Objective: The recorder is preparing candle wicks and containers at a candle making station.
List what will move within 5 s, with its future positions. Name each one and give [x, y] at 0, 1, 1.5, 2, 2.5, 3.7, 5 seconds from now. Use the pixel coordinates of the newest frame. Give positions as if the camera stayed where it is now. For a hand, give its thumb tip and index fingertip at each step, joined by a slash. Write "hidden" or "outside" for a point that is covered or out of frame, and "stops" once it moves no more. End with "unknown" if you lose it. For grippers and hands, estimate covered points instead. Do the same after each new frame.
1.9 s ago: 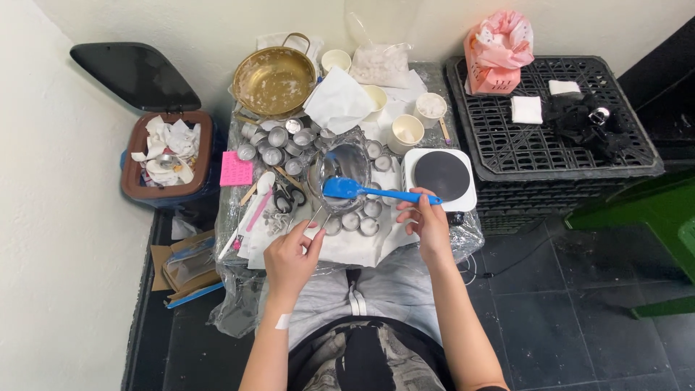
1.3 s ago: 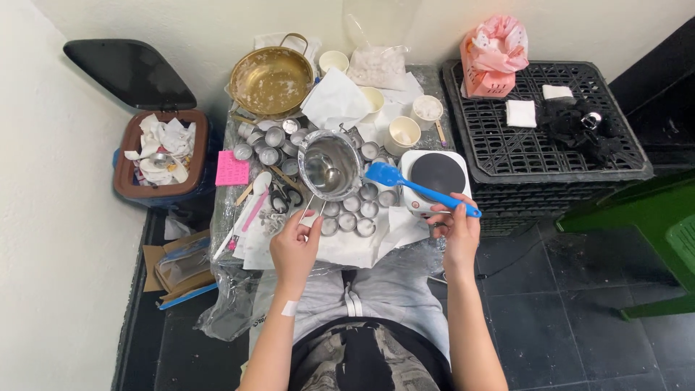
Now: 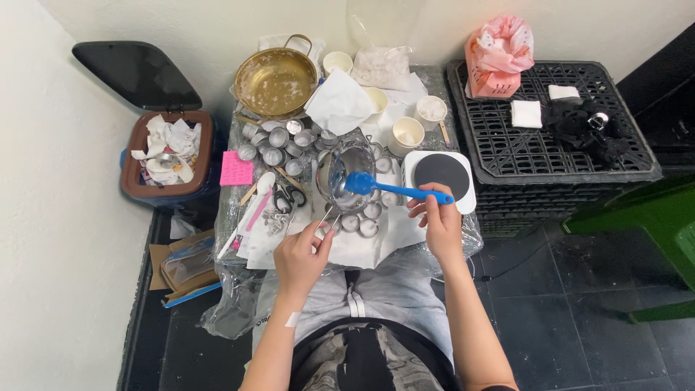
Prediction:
steel melting pot with wire handle: [346, 177] [320, 166] [321, 163] [335, 169] [365, 177] [349, 172] [365, 175]
blue silicone spatula: [396, 190] [402, 188] [401, 192] [410, 183] [411, 196] [377, 185] [395, 199]
left hand: [332, 232]/[325, 227] [316, 217]/[308, 214] [315, 214]/[307, 211] [324, 221]/[315, 214] [347, 228]/[340, 223] [328, 224]/[324, 217] [341, 227]/[333, 214]
right hand: [430, 196]/[423, 187] [441, 203]/[432, 195] [426, 210]/[423, 198] [456, 199]/[445, 189] [450, 202]/[442, 195] [406, 200]/[400, 185] [423, 225]/[422, 210]

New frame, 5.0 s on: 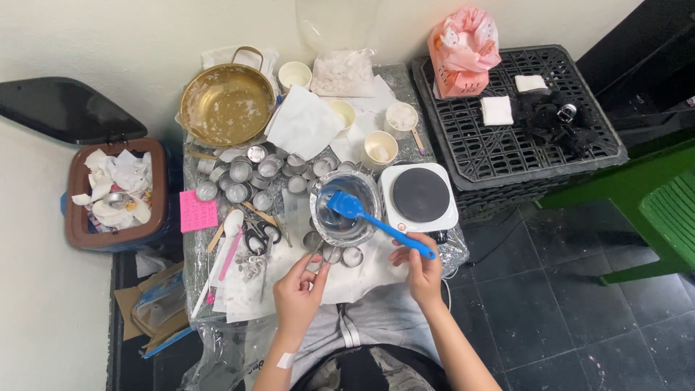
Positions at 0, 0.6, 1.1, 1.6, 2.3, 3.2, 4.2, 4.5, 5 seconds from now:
steel melting pot with wire handle: [345, 207] [351, 204] [352, 205] [346, 201] [347, 200] [358, 205] [339, 203] [335, 204] [325, 208]
blue silicone spatula: [379, 225] [400, 211] [407, 220] [439, 236] [438, 230] [399, 225] [433, 242] [434, 237] [391, 213]
left hand: [326, 268]/[316, 254] [329, 263]/[320, 253] [333, 265]/[323, 256] [327, 259]/[319, 251] [328, 260]/[318, 249] [337, 266]/[327, 254] [322, 260]/[314, 252] [319, 263]/[309, 255] [308, 268]/[298, 260]
right hand: [411, 250]/[408, 234] [438, 215]/[429, 208] [456, 230]/[441, 221] [480, 256]/[473, 242] [484, 252]/[476, 236] [445, 235]/[432, 225] [465, 264]/[459, 250] [468, 255]/[462, 242] [433, 221]/[425, 211]

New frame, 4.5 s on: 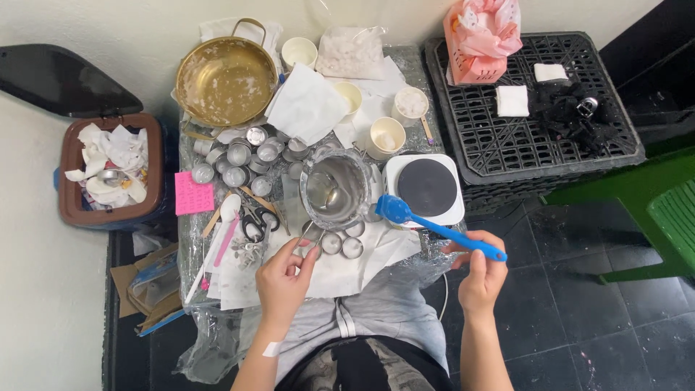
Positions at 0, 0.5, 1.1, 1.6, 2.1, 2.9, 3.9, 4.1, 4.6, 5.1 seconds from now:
steel melting pot with wire handle: [336, 190] [324, 195] [302, 202] [281, 205] [279, 210] [283, 209] [280, 210] [280, 210] [286, 210] [294, 213]
blue silicone spatula: [439, 229] [394, 203] [360, 213] [376, 218] [370, 229] [333, 209] [368, 227] [364, 211] [344, 205] [368, 220]
left hand: [316, 252]/[307, 243] [305, 257]/[294, 249] [280, 271]/[265, 260] [268, 267]/[256, 260] [267, 272]/[255, 266] [271, 272]/[260, 266] [269, 271]/[258, 267] [269, 270]/[258, 266] [272, 271]/[262, 268] [277, 274]/[265, 269]
right hand: [474, 250]/[467, 235] [439, 213]/[431, 201] [412, 218]/[398, 208] [422, 225]/[411, 217] [406, 242]/[398, 227] [380, 212]/[367, 203] [404, 242]/[397, 226] [407, 221]/[397, 206] [380, 206]/[371, 196] [416, 228]/[404, 218]

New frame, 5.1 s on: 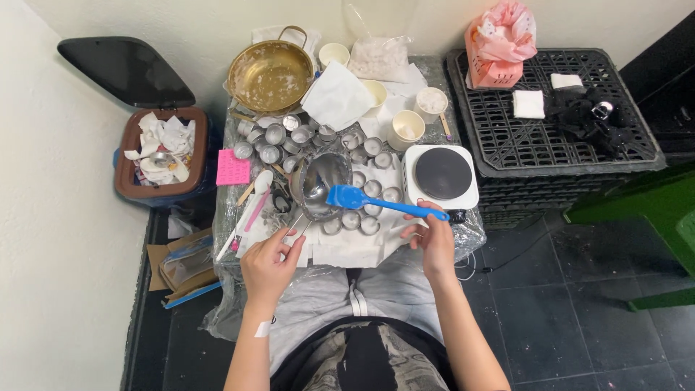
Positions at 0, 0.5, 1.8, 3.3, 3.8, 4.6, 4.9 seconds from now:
steel melting pot with wire handle: [321, 186] [323, 188] [349, 191] [342, 189] [359, 185] [374, 169] [367, 166]
blue silicone spatula: [386, 204] [409, 226] [392, 207] [440, 213] [410, 194] [440, 195] [449, 206]
left hand: [302, 239]/[293, 232] [304, 241]/[295, 234] [324, 243]/[316, 235] [319, 241]/[310, 235] [332, 238]/[323, 231] [349, 216]/[340, 208] [347, 216]/[339, 208]
right hand: [430, 213]/[419, 205] [447, 240]/[439, 226] [435, 213]/[424, 205] [490, 228]/[478, 217] [448, 203]/[440, 195] [485, 212]/[474, 201] [486, 227]/[483, 214]

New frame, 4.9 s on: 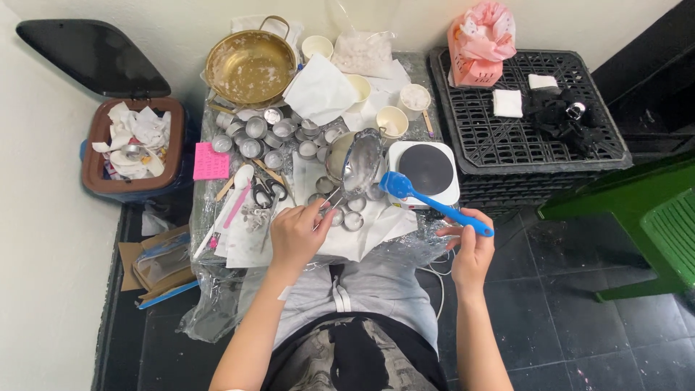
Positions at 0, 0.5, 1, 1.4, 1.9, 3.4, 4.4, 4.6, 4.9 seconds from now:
steel melting pot with wire handle: [354, 162] [352, 163] [348, 166] [356, 166] [360, 168] [347, 162] [341, 164] [362, 157] [409, 150]
blue silicone spatula: [434, 203] [416, 212] [418, 211] [420, 192] [406, 187] [420, 211] [434, 196] [444, 192] [457, 191]
left hand: [334, 213]/[325, 204] [331, 214]/[323, 206] [327, 216]/[318, 205] [330, 218]/[321, 208] [332, 220]/[323, 210] [323, 214]/[315, 207] [315, 217]/[310, 210] [332, 209]/[332, 203] [379, 201]/[380, 191]
right hand: [470, 224]/[467, 210] [439, 233]/[435, 218] [439, 234]/[437, 218] [454, 213]/[452, 197] [446, 201]/[439, 190] [442, 237]/[442, 220] [477, 233]/[466, 219] [485, 240]/[473, 222] [492, 242]/[487, 224]

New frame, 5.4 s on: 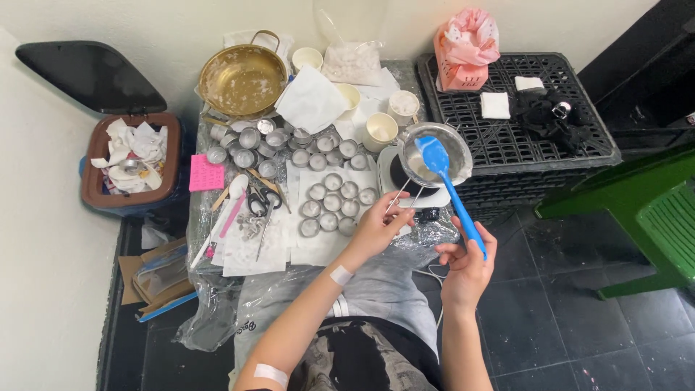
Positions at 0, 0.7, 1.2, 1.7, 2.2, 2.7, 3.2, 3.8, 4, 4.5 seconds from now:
steel melting pot with wire handle: [433, 155] [435, 155] [435, 155] [435, 155] [435, 155] [435, 155] [435, 160] [447, 173] stops
blue silicone spatula: [451, 192] [446, 191] [348, 223] [283, 236] [284, 208] [288, 214] stops
left hand: [411, 213]/[409, 196] [317, 232]/[315, 218] [349, 259]/[345, 237] [285, 263]/[280, 248] [282, 232]/[278, 220] [268, 231]/[260, 220] [284, 233]/[280, 225] [283, 227]/[279, 222] [270, 226]/[262, 218] [261, 228]/[249, 219]
right hand: [474, 240]/[475, 225] [451, 240]/[456, 228] [348, 281]/[365, 264] [327, 283]/[328, 263] [347, 255]/[345, 249] [345, 272]/[349, 278] [386, 232]/[367, 232] [448, 247]/[425, 265] [462, 246]/[442, 258] [487, 235]/[467, 258]

